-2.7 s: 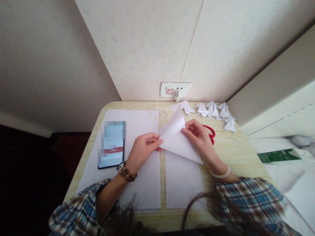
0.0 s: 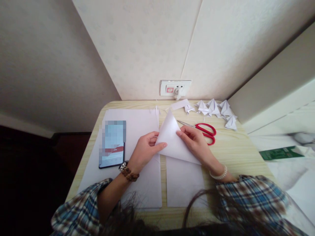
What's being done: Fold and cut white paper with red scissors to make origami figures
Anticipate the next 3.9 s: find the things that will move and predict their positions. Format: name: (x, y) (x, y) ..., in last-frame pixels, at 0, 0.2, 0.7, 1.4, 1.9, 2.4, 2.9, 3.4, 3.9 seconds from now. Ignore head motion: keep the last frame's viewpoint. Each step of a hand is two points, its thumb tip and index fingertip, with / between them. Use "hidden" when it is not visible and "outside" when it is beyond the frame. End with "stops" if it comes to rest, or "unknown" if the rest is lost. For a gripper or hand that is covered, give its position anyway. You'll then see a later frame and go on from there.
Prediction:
folded white paper triangle: (173, 140) (173, 140) (171, 144) (169, 144) (168, 147) (166, 152) (166, 153) (166, 155) (171, 141)
left hand: (171, 143)/(166, 137) (172, 144)/(167, 137) (171, 145)/(166, 137) (168, 139)/(163, 140) (165, 136)/(162, 139) (160, 133)/(158, 136) (157, 130)/(155, 133) (152, 127)/(149, 134) (172, 145)/(170, 139)
right hand: (176, 131)/(181, 140) (175, 132)/(181, 142) (173, 136)/(179, 144) (173, 137)/(181, 145) (171, 138)/(181, 147) (169, 142)/(181, 149) (167, 145)/(178, 152) (167, 147)/(176, 154) (174, 135)/(181, 144)

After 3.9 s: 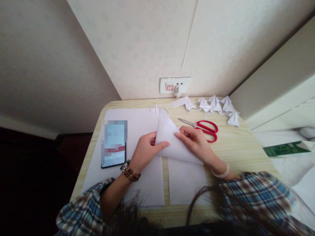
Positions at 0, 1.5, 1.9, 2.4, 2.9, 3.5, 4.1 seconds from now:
folded white paper triangle: (172, 140) (173, 140) (172, 144) (168, 147) (170, 153) (172, 141) (179, 132)
left hand: (173, 143)/(170, 138) (166, 137)/(165, 138) (164, 134)/(161, 134) (159, 132)/(157, 137) (158, 130)/(155, 132) (166, 136)/(165, 136) (165, 134)/(163, 136)
right hand: (175, 133)/(182, 142) (177, 132)/(185, 141) (175, 135)/(183, 143) (172, 138)/(183, 146) (169, 143)/(180, 150) (175, 134)/(183, 142) (183, 125)/(192, 134)

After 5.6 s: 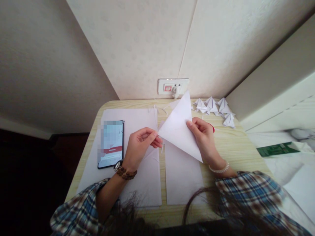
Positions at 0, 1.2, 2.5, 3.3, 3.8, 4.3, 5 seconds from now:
folded white paper triangle: (181, 128) (168, 135) (159, 125) (163, 124) (163, 125) (163, 122) (170, 153)
left hand: (159, 131)/(159, 137) (157, 129)/(154, 122) (165, 136)/(160, 130) (171, 141)/(165, 136) (173, 144)/(169, 137) (170, 142)/(167, 137) (155, 136)/(163, 136)
right hand: (187, 122)/(191, 131) (187, 130)/(186, 119) (177, 130)/(181, 135) (172, 133)/(177, 137) (171, 137)/(172, 136) (191, 120)/(196, 124) (202, 120)/(195, 123)

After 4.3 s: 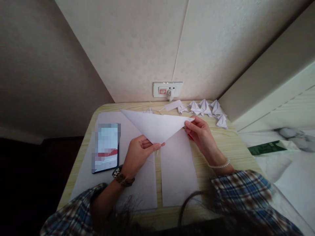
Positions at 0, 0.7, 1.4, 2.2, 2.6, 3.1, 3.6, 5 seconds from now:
folded white paper triangle: (157, 125) (164, 156) outside hidden hidden hidden hidden hidden
left hand: (164, 145)/(161, 139) (149, 139)/(157, 139) (163, 234)/(166, 204) unknown
right hand: (184, 122)/(190, 126) (194, 122)/(187, 125) unknown

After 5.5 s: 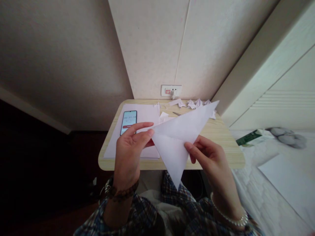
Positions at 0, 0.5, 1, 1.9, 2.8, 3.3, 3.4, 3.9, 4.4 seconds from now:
folded white paper triangle: (178, 138) (174, 129) (178, 122) (165, 121) (162, 131) (163, 138) (162, 137) (157, 130) (149, 117)
red-handled scissors: (177, 114) (177, 114) (177, 114) (177, 114) (177, 114) (177, 114) (177, 114) (189, 118) (193, 120)
left hand: (154, 129)/(152, 124) (170, 138)/(169, 135) (178, 151)/(173, 149) (165, 138)/(163, 134) (160, 143)/(156, 137) (159, 139)/(158, 141) (159, 139)/(157, 141) (155, 135)/(153, 136) (148, 122)/(146, 122)
right hand: (185, 143)/(189, 154) (181, 140)/(184, 152) (183, 134)/(185, 145) (172, 129)/(176, 140) (173, 132)/(179, 145) (179, 133)/(181, 147) (179, 133)/(183, 148) (189, 119)/(188, 118) unknown

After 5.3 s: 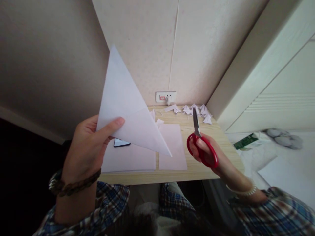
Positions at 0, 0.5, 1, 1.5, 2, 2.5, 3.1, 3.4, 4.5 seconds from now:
folded white paper triangle: (126, 108) (107, 95) (101, 90) (101, 91) (100, 91) (101, 94) (105, 104) (104, 102) (119, 105)
red-handled scissors: (200, 141) (192, 174) (192, 170) (190, 169) (189, 167) (189, 169) (185, 167) (186, 166) (184, 162)
left hand: (126, 117)/(124, 117) (112, 113)/(110, 111) (109, 113)/(106, 108) (110, 115)/(108, 108) (109, 114)/(107, 107) (109, 115)/(107, 109) (114, 121)/(110, 118) (115, 122)/(110, 118) (123, 128)/(118, 126)
right hand: (193, 138)/(196, 150) (190, 177)/(186, 185) (182, 173)/(183, 177) (179, 171)/(178, 175) (178, 170)/(176, 173) (178, 182)/(191, 175) (177, 176)/(179, 175) (176, 171)/(184, 171) (173, 165)/(176, 167)

